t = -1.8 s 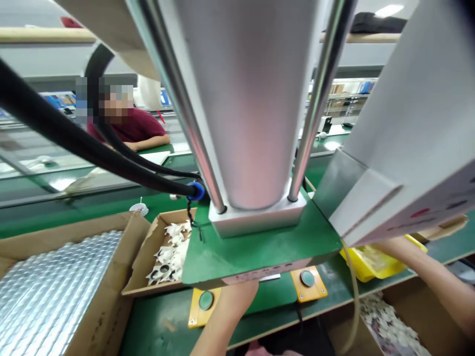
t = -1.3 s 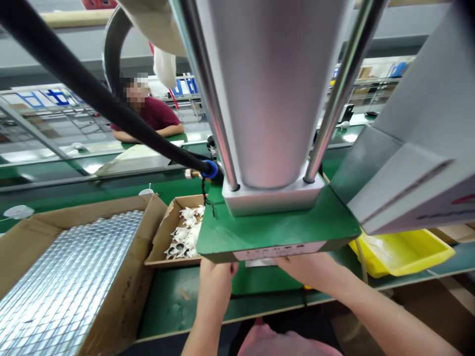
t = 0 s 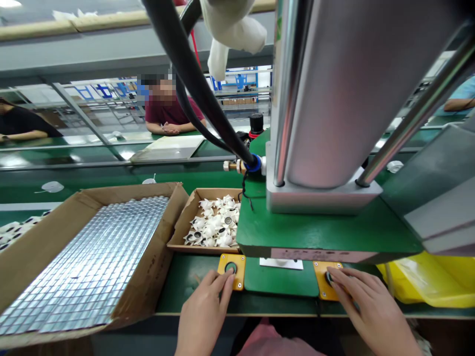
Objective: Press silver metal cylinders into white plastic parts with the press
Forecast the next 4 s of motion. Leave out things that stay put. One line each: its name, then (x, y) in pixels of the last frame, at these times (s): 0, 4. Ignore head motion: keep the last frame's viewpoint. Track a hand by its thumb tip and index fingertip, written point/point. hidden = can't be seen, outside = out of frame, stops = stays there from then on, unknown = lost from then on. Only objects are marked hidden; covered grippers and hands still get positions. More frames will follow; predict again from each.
right hand: (338, 291)/(332, 274) (348, 293)/(337, 272)

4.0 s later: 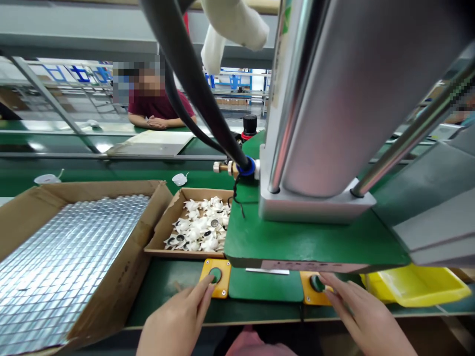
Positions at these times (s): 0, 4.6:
left hand: (207, 294)/(212, 279) (237, 263)/(246, 257)
right hand: (331, 298)/(321, 277) (275, 273)/(270, 267)

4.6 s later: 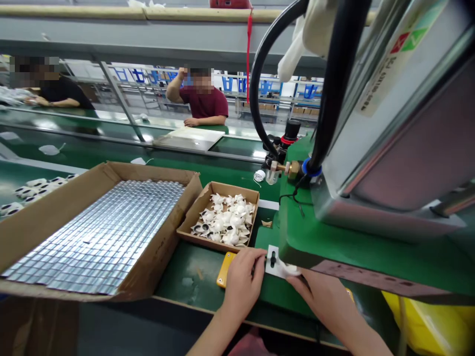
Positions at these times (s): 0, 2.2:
white plastic part: (288, 268) (301, 262)
left hand: (259, 260)/(267, 256) (224, 277)/(227, 268)
right hand: (295, 280)/(289, 272) (298, 267)/(287, 260)

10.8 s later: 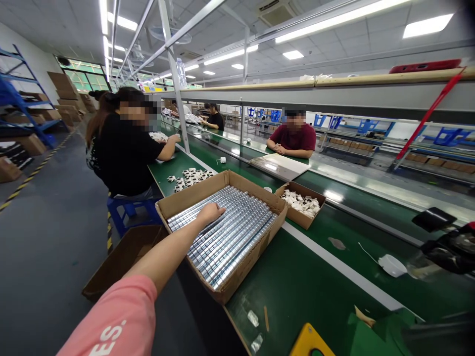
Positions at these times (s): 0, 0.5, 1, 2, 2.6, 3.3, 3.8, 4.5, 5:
stack of silver metal cylinders: (219, 208) (215, 203) outside outside outside outside outside outside outside
left hand: (224, 210)/(221, 208) (215, 187)/(228, 192) outside outside outside outside/(333, 353) unknown

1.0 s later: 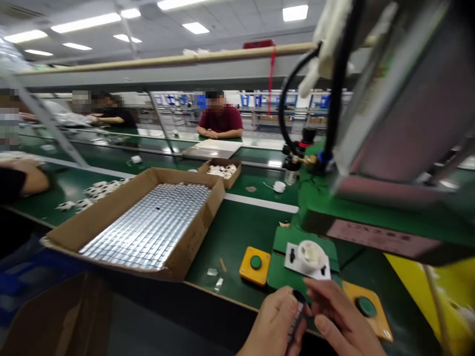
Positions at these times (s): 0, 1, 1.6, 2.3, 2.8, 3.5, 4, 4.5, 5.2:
stack of silver metal cylinders: (296, 314) (276, 322) (255, 276) (254, 267) (276, 265) (312, 260) (314, 262) (247, 284) (251, 279)
white plastic part: hidden hidden hidden hidden hidden hidden (368, 270) (305, 253) (309, 254)
left hand: (292, 293)/(306, 318) (274, 293)/(284, 315) (264, 282)/(262, 263) (257, 261)/(258, 257) unknown
right hand: (318, 325)/(304, 295) (328, 255)/(331, 250) (366, 328)/(365, 295) (359, 312)/(358, 280) (317, 251)/(313, 242) (457, 317)/(436, 303) (392, 283)/(382, 265) (319, 256)/(311, 258) (375, 327)/(362, 299)

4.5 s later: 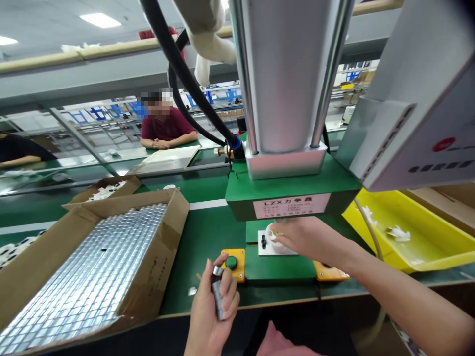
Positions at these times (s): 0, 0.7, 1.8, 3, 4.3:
stack of silver metal cylinders: (218, 294) (227, 284) (256, 262) (289, 278) hidden
white plastic part: (274, 235) (278, 236) (307, 249) hidden hidden
white plastic part: hidden hidden hidden (355, 233) (276, 236)
left hand: (218, 261)/(228, 258) (236, 276)/(235, 263) (258, 238)/(261, 235) (291, 237)/(296, 231) (247, 260)/(251, 256)
right hand: (280, 235)/(275, 240) (335, 274)/(323, 256) (305, 227)/(298, 229) (364, 232)/(352, 221) (286, 235)/(288, 242)

